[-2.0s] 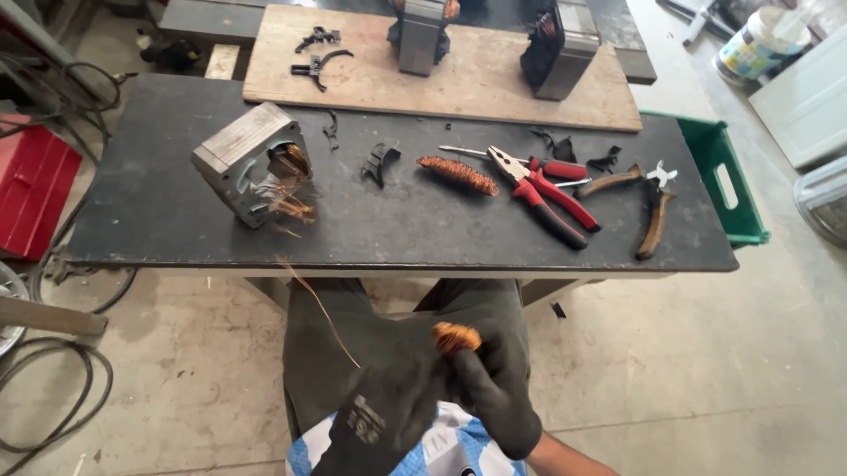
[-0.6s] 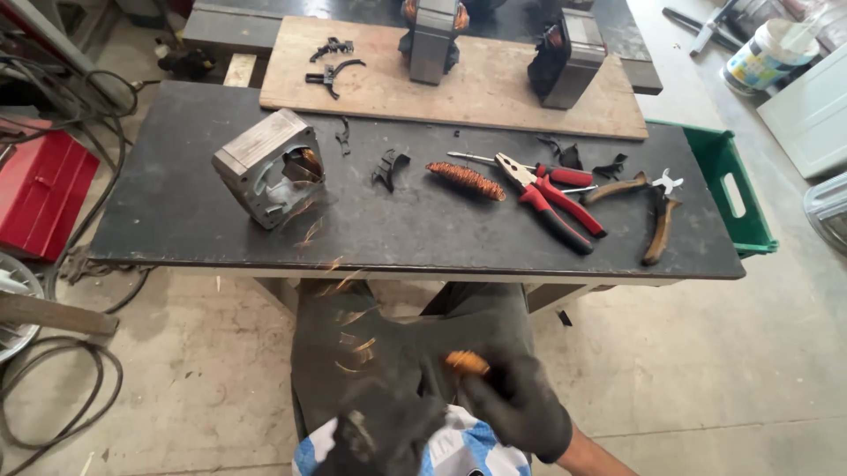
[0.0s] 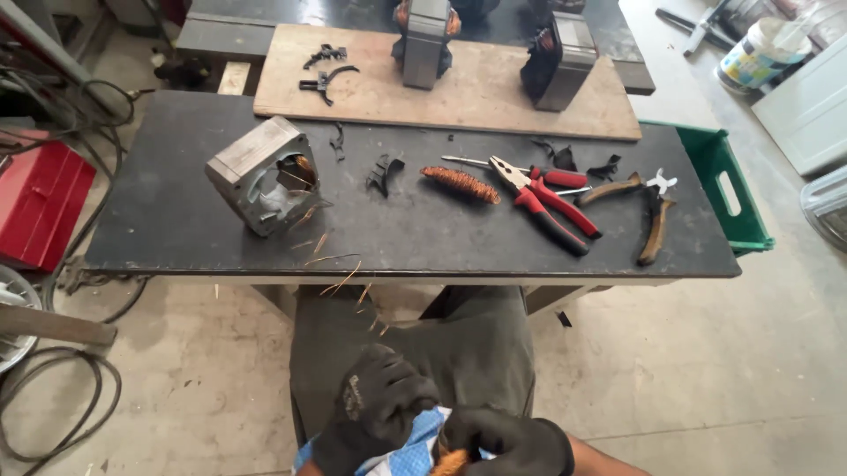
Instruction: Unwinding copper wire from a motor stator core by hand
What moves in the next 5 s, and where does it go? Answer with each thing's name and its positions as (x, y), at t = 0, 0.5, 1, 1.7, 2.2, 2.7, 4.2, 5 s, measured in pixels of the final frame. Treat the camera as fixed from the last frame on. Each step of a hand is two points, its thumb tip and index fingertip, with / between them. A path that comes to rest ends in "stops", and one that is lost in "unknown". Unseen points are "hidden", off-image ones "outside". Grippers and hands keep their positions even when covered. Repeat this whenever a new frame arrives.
small wound copper wire bundle: (450, 463) (452, 398) (454, 386) (432, 395) (454, 358) (466, 353) (441, 423) (440, 402)
left hand: (429, 390)/(436, 398) (431, 397)/(438, 394) (412, 396)/(437, 387) (405, 407)/(415, 422) (441, 404)/(439, 394) (428, 408)/(433, 387) (395, 385)/(419, 387) (417, 379)/(424, 384)
right hand: (466, 461)/(450, 438) (470, 413)/(454, 404) (466, 404)/(458, 392) (438, 414)/(446, 392) (467, 364)/(468, 365) (475, 375)/(471, 357) (451, 431)/(452, 417) (454, 406)/(449, 397)

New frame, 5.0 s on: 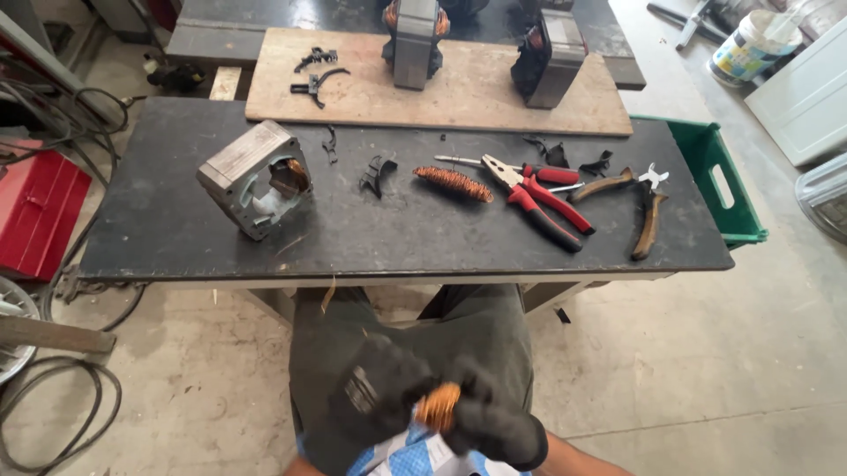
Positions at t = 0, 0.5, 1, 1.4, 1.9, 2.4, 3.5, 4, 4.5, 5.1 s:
small wound copper wire bundle: (438, 405) (443, 345) (431, 356) (434, 403) (424, 396) (431, 385) (408, 408) (412, 394) (438, 367) (426, 389)
left hand: (415, 383)/(423, 388) (399, 407)/(383, 427) unknown
right hand: (452, 408)/(447, 400) (458, 345)/(463, 359) (431, 366)/(441, 368) (443, 421)/(443, 395) (426, 416)/(443, 384) (437, 402)/(422, 347) (414, 413)/(380, 406) (409, 398)/(393, 378) (443, 366)/(428, 338) (431, 409)/(421, 361)

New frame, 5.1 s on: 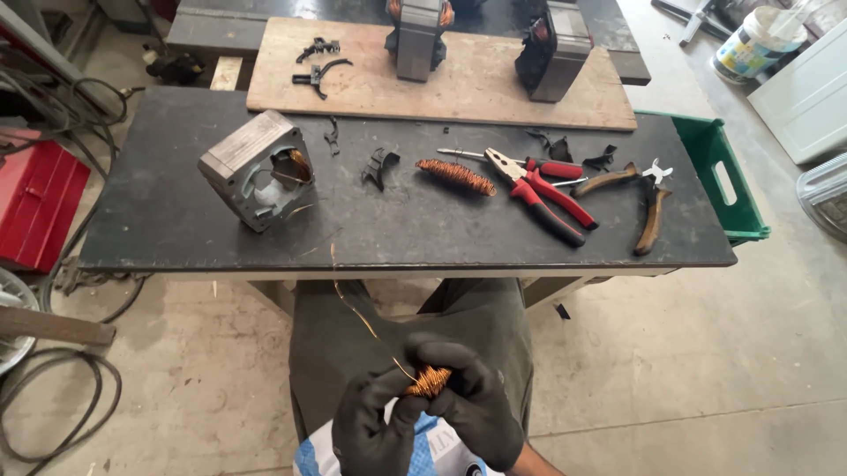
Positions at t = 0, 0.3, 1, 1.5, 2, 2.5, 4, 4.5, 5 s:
small wound copper wire bundle: (429, 382) (425, 377) (415, 368) (407, 377) (419, 355) (422, 350) (402, 357) (423, 351) (418, 363)
left hand: (417, 394)/(410, 369) (413, 389)/(405, 372) (448, 402)/(374, 350) (439, 356)/(435, 343) (401, 379)/(379, 336) (401, 366)/(403, 336) (412, 374)/(405, 323) (419, 376)/(402, 317) (426, 382)/(424, 336)
right hand: (435, 402)/(425, 355) (436, 396)/(423, 364) (414, 383)/(414, 360) (403, 383)/(403, 378) (415, 370)/(416, 338) (426, 369)/(418, 332) (410, 360)/(402, 341) (444, 348)/(417, 322) (433, 376)/(405, 345)

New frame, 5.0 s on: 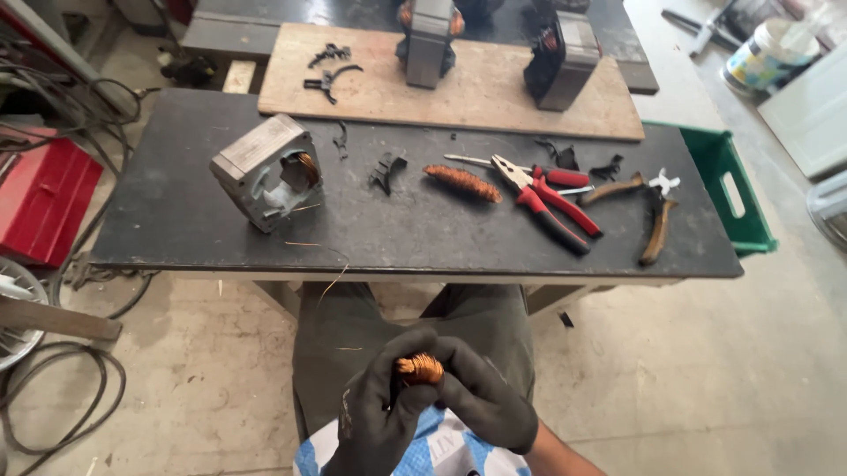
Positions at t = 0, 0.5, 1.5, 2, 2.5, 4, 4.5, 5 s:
small wound copper wire bundle: (421, 369) (417, 349) (431, 372) (437, 408) (414, 395) (373, 354) (398, 326) (378, 315)
left hand: (429, 387)/(428, 342) (417, 375)/(403, 349) (414, 377)/(405, 364) (403, 365)/(413, 366) (396, 355)/(400, 359) (365, 359)/(362, 316) (373, 347)/(375, 333) (370, 333)/(361, 328)
right hand: (435, 382)/(409, 350) (440, 366)/(439, 342) (449, 369)/(461, 381) (446, 387)/(459, 396) (429, 377)/(448, 382) (389, 368)/(382, 354) (416, 339)/(414, 326) (397, 312)/(398, 322)

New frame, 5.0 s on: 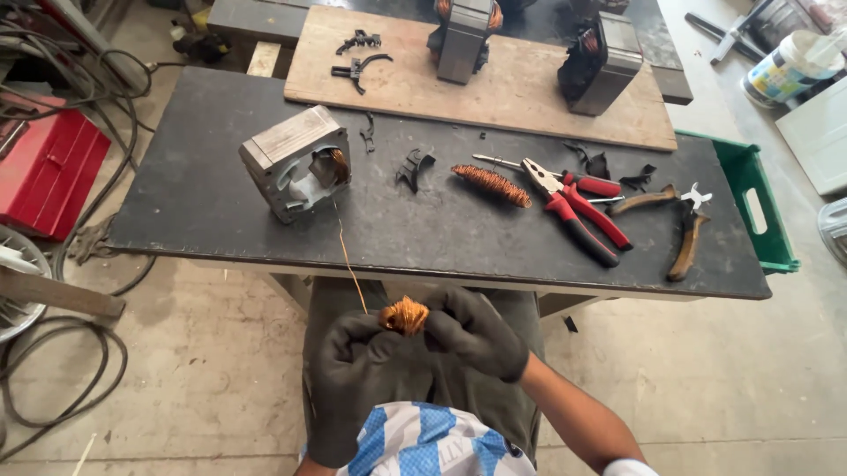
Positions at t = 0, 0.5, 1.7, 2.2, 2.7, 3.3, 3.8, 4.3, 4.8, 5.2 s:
small wound copper wire bundle: (405, 316) (364, 323) (348, 261) (340, 274) (316, 252) (367, 232) (334, 244) hidden hidden hidden
left hand: (395, 334)/(386, 328) (346, 335)/(352, 306) (342, 290)/(336, 275) (343, 282)/(333, 246) (316, 267)/(295, 251) (339, 225)/(343, 222) (326, 205)/(337, 235) (279, 189)/(334, 237) (289, 209)/(321, 230) (281, 207)/(316, 232)
right hand: (426, 315)/(425, 325) (377, 300)/(387, 318) (368, 249)/(335, 246) (361, 247)/(330, 246) (332, 258)/(334, 246) (354, 246)/(358, 211) (357, 271)/(345, 235) (387, 223)/(366, 226) (308, 209)/(316, 209) (303, 200)/(309, 191)

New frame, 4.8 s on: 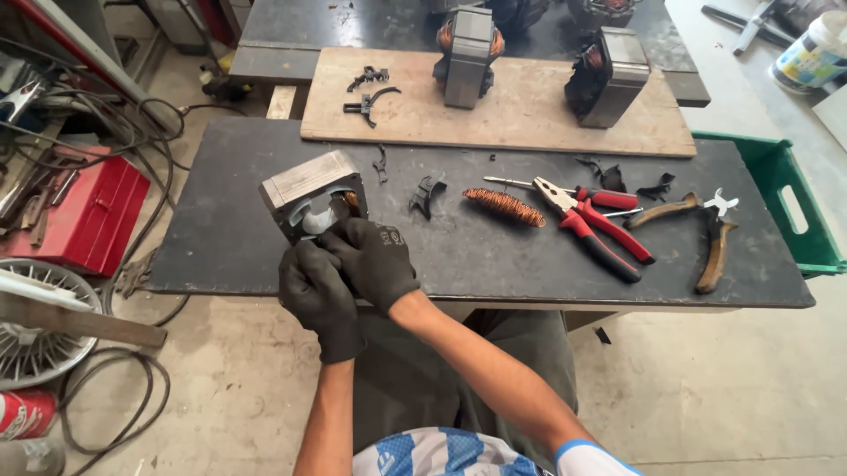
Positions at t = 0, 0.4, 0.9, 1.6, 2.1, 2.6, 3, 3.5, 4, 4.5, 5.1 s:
left hand: (301, 247)/(333, 265) (293, 247)/(328, 267) (292, 237)/(326, 266) (388, 439)/(353, 468) (388, 370)/(380, 408) (322, 336)/(336, 361) (301, 226)/(266, 200) (332, 232)/(299, 241) (343, 232)/(315, 237) (315, 261)/(290, 244) (276, 207)/(266, 195)
right hand: (320, 244)/(328, 243) (314, 237)/(321, 226) (316, 234)/(308, 220) (361, 279)/(351, 269) (312, 235)/(311, 233) (386, 265)/(381, 237) (350, 213)/(361, 191) (330, 216)/(323, 201) (462, 262)/(455, 261) (366, 245)/(368, 216) (341, 210)/(344, 194)

